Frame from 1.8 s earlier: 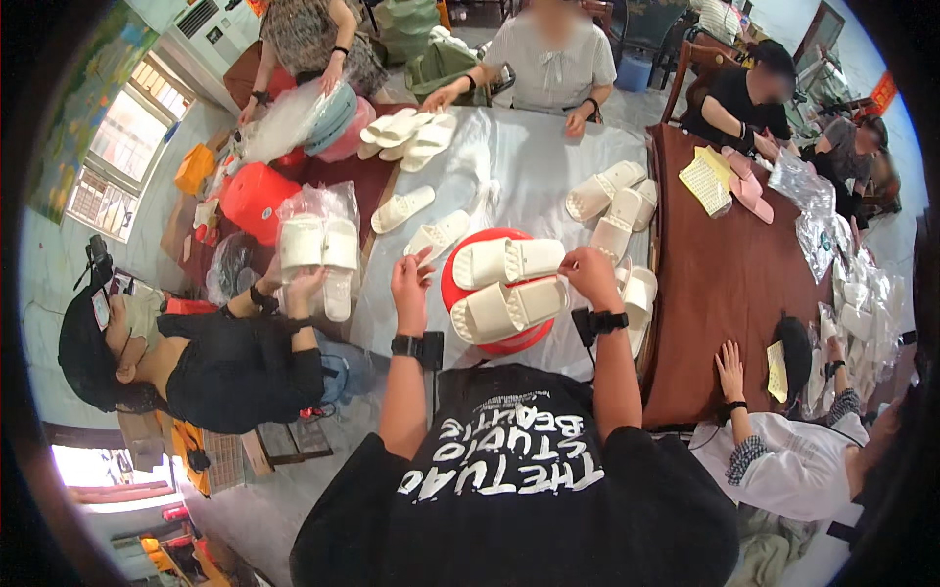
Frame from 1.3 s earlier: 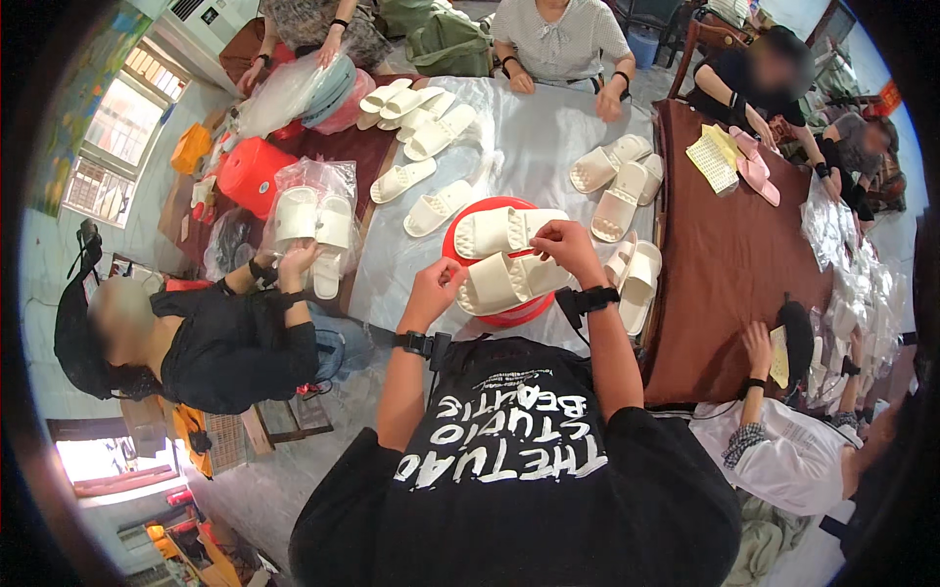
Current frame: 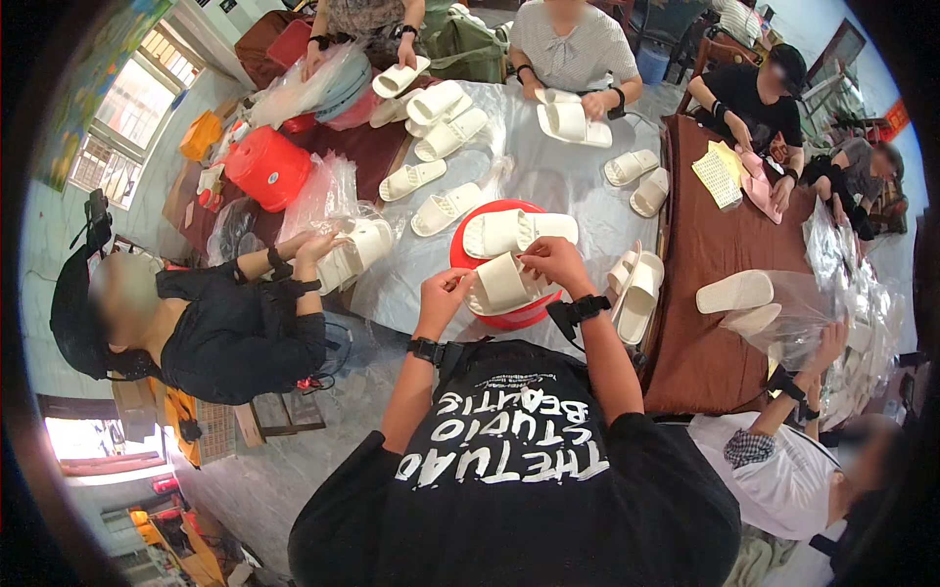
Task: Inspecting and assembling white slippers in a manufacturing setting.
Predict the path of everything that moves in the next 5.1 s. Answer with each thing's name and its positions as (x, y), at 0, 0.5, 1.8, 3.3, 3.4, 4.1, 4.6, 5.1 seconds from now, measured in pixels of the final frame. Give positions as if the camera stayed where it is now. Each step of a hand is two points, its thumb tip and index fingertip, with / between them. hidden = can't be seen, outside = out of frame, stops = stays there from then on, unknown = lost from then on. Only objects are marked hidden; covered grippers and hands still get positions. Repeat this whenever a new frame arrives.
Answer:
left hand: (472, 277)/(472, 273) (478, 265)/(480, 261) (481, 267)/(482, 260) (484, 268)/(486, 262) stops
right hand: (525, 260)/(526, 259) (486, 271)/(484, 261) (490, 259)/(489, 265) (496, 262)/(497, 267) stops

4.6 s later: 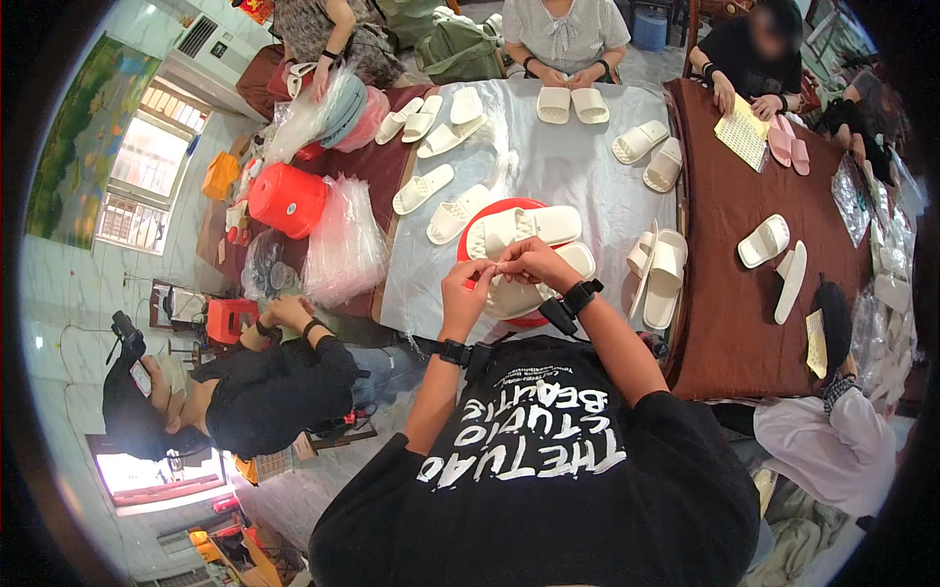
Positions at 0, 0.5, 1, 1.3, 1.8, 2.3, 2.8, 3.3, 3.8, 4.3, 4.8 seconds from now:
right hand: (501, 266)/(501, 270) (504, 270)/(503, 273) (504, 270)/(504, 274) (502, 277)/(504, 278) (495, 276)/(504, 279) (507, 273)/(508, 277) (505, 271)/(509, 276) (504, 268)/(506, 273) (520, 243)/(514, 248) (515, 251)/(522, 239) (511, 258)/(517, 244)

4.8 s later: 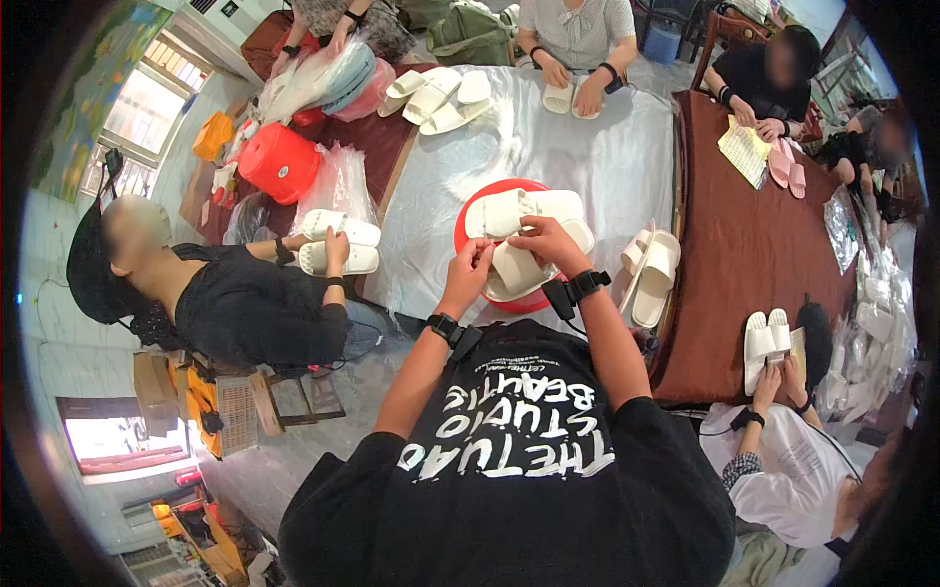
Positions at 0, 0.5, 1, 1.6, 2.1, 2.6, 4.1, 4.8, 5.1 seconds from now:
white slipper: (523, 208) (523, 208) (523, 208) (523, 208) (523, 208) (523, 208) (595, 150) (424, 167) (429, 184)
white slipper: (532, 261) (532, 262) (531, 262) (530, 262) (530, 262) (530, 261) (555, 165) (411, 200) (419, 217)
left hand: (491, 248)/(491, 245) (491, 248)/(492, 244) (490, 248)/(492, 246) (490, 248)/(492, 244) (491, 248)/(493, 245) (490, 247)/(493, 244) (512, 255)/(499, 223) (514, 275)/(509, 253) (521, 260)/(522, 240)
right hand: (510, 238)/(515, 226) (512, 237)/(515, 227) (511, 237)/(514, 230) (511, 237)/(513, 231) (510, 236)/(513, 230) (511, 236)/(517, 224) (581, 159)/(582, 151) (411, 161)/(412, 170) (412, 189)/(427, 197)

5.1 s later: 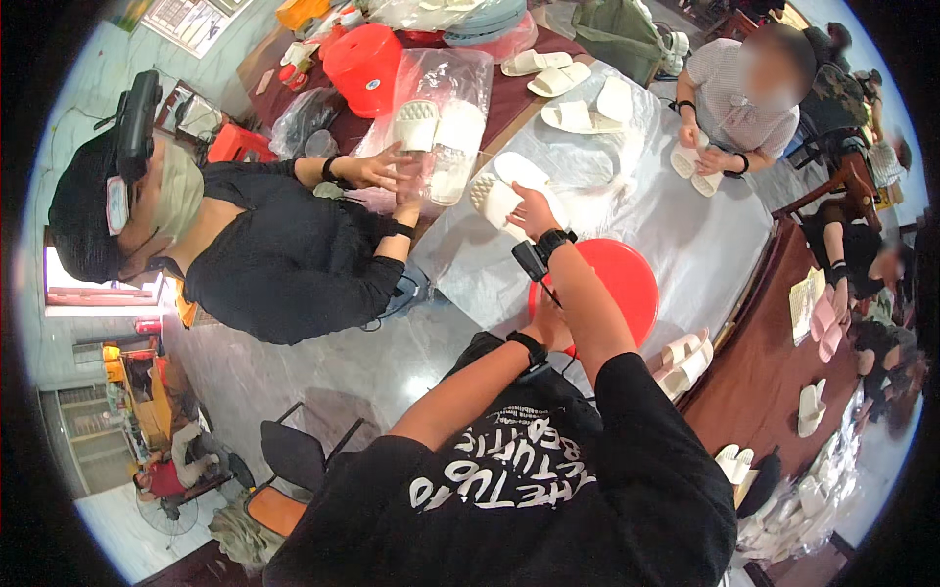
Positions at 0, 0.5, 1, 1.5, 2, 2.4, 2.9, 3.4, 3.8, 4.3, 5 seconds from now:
white slipper: (529, 179) (523, 179) (519, 161) stops
white slipper: (686, 370) (686, 370) (686, 370) (686, 370) (686, 370) (686, 370) (686, 370) (686, 370) (682, 363) (714, 352) (606, 323)
white slipper: hidden hidden hidden hidden hidden hidden hidden hidden (678, 342) (718, 294) (661, 266)
left hand: (590, 321)/(599, 299) (592, 329)/(602, 296) (597, 328)/(604, 288) (468, 265)/(451, 248) (475, 273)/(470, 260) (504, 296)/(508, 288) (513, 296)/(514, 283) (500, 304)/(511, 296) (488, 294)/(494, 291) (463, 327)/(466, 328) (466, 316)/(468, 317)
right hand: (513, 181)/(520, 191) (507, 177)/(514, 182) (635, 232)/(625, 214) (692, 399)/(691, 380) (669, 428)/(668, 410) (662, 421)/(660, 404) (667, 409)/(663, 399) (635, 364)/(644, 365) (668, 370)/(675, 369) (709, 402)/(717, 387) (638, 376)/(639, 361)

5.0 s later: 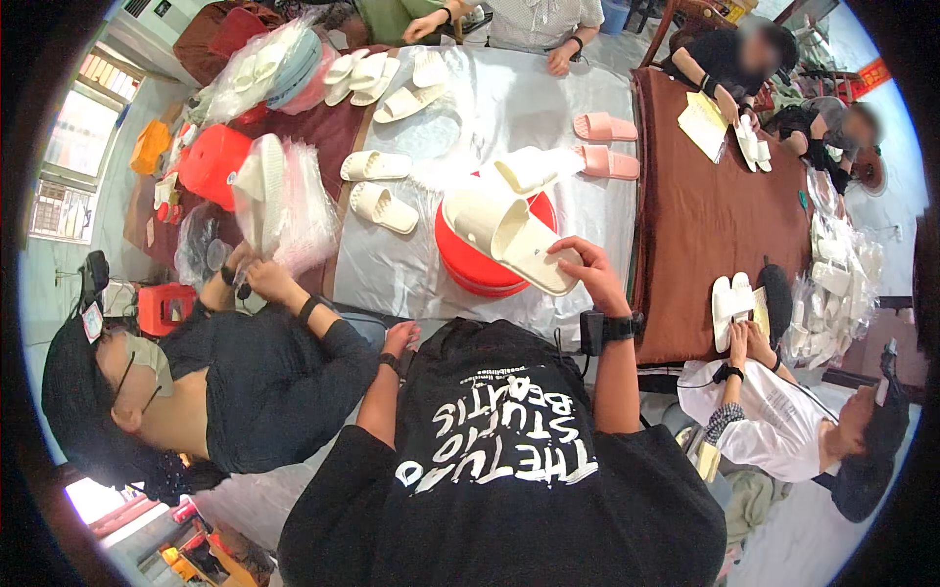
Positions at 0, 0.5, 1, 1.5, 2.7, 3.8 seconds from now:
white slipper: (508, 239) (495, 235) (493, 229) (486, 216) (467, 234) (465, 258)
left hand: (411, 320)/(415, 321) (424, 313)/(425, 315) (426, 314)/(415, 308) (429, 320)/(426, 317) (395, 269)/(400, 269) (405, 275)/(410, 277)
right hand: (564, 263)/(556, 251) (551, 262)/(540, 247) (551, 261)/(530, 235) (505, 271)/(519, 235) (517, 279)/(508, 254) (519, 295)/(507, 267)

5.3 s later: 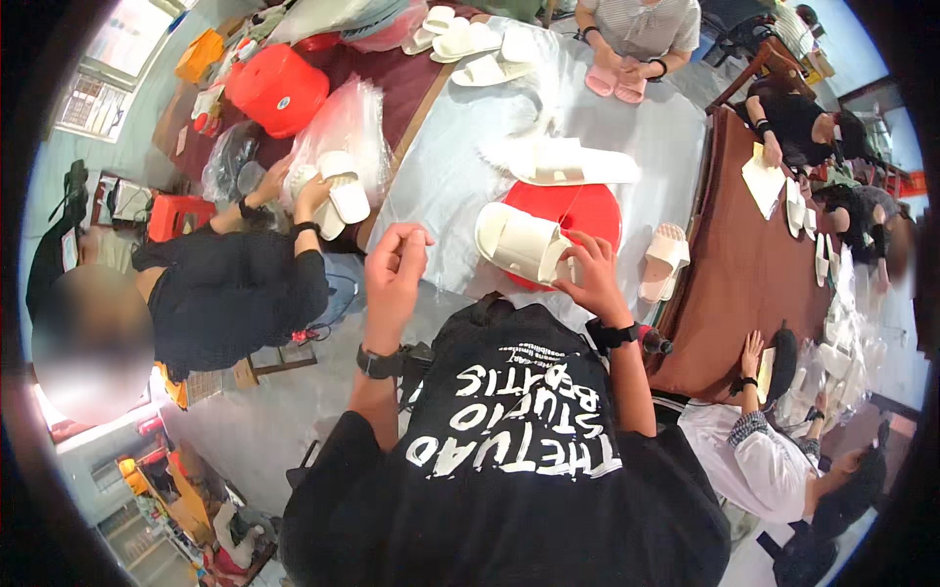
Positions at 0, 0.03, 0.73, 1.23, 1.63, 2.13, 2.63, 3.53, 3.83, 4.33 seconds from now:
white slipper: (527, 245) (527, 243) (553, 255) stops
thin white string: (430, 242) (439, 241) (549, 219) (573, 204) (576, 166) (555, 171) (548, 173) (547, 197) (546, 191) (559, 202)
left hand: (422, 234)/(430, 242) (431, 235)/(439, 243) (545, 213)/(541, 214) (562, 195)/(558, 194) (514, 154)/(516, 150) (525, 172)/(526, 158) (511, 169)/(508, 168) (507, 196)/(502, 193) stops
right hand: (562, 281)/(569, 255) (562, 281)/(568, 256) (684, 251)/(723, 242) (589, 216)/(589, 211) (635, 184)/(635, 179) (589, 179)/(586, 174) (587, 184)/(582, 180) (591, 199)/(609, 189) (597, 186)/(614, 177) (615, 211)/(619, 213)

